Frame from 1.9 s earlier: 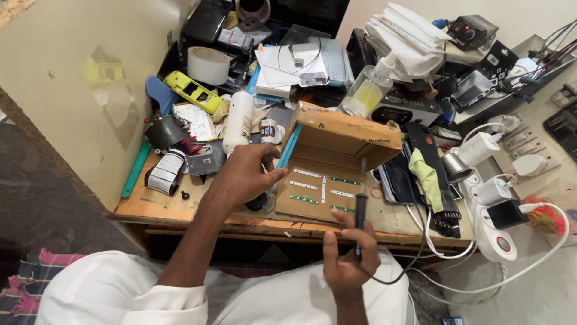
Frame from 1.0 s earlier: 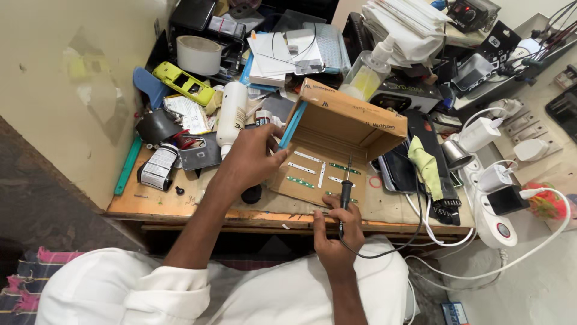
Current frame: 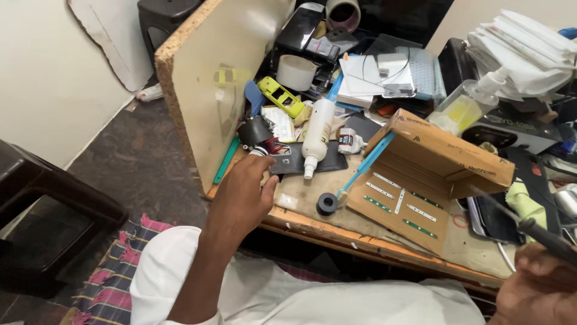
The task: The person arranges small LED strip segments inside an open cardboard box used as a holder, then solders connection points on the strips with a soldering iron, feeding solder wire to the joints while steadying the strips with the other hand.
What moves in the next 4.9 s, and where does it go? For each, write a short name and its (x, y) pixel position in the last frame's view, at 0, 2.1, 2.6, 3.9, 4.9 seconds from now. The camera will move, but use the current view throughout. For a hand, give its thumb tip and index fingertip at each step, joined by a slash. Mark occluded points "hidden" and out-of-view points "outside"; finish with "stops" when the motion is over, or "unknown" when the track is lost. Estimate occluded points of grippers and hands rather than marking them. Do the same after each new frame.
black soldering iron: (539, 233) hidden (497, 258) (467, 225) (458, 238)
red solder wire spool: (273, 146) (352, 174) (413, 249) hidden (395, 249)
left hand: (276, 178)/(272, 160) (359, 177)/(371, 162) (448, 256)/(446, 255) (356, 255)/(352, 258) (417, 248)/(419, 245)

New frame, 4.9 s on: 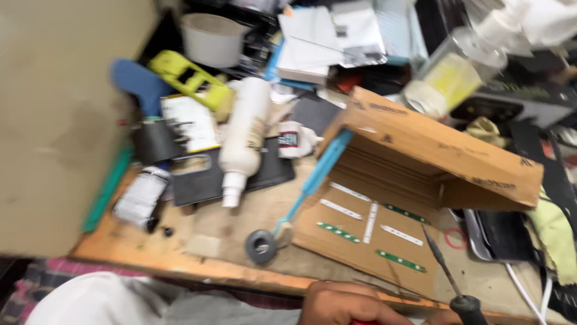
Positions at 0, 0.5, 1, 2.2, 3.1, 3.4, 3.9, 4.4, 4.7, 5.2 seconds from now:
black soldering iron: (462, 302) (538, 306) (476, 224) (442, 225) (441, 224) (441, 225) (441, 226) (441, 226) (440, 224) (441, 221)
red solder wire spool: (362, 322) (364, 241) (362, 219) stops
left hand: outside/(400, 319) (383, 236)/(374, 224) (372, 199)/(369, 191) (364, 200)/(364, 190) stops
right hand: outside/(476, 307) outside/(558, 302) (501, 229)/(479, 227) (465, 220)/(463, 231) (467, 222)/(462, 235) (469, 222)/(464, 232) (472, 216)/(469, 229) (466, 223)/(463, 234) (467, 221)/(461, 232) (469, 214)/(460, 223)

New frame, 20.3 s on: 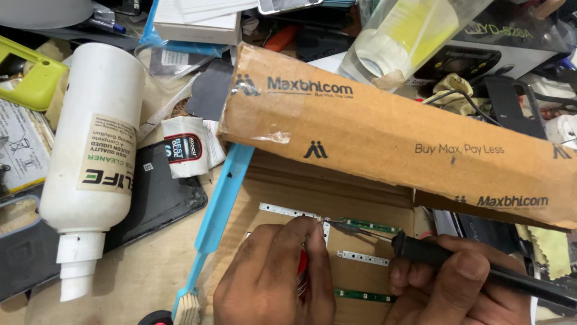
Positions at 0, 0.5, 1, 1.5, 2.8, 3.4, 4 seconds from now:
black soldering iron: (427, 253) (428, 251) (451, 264) (492, 316) (451, 268) (451, 268) (456, 269)
red solder wire spool: (302, 269) (301, 268) (304, 293) hidden (4, 224) stops
left hand: (313, 237)/(309, 222) (315, 236)/(310, 223) (339, 295)/(329, 274) outside (394, 200)/(403, 211) (393, 198)/(404, 212) (392, 193)/(409, 208)
right hand: (469, 248)/(439, 247) (471, 249)/(441, 247) (494, 264)/(461, 259) (561, 317)/(512, 301) (469, 269)/(451, 255) (475, 267)/(452, 255) (479, 267)/(455, 255)

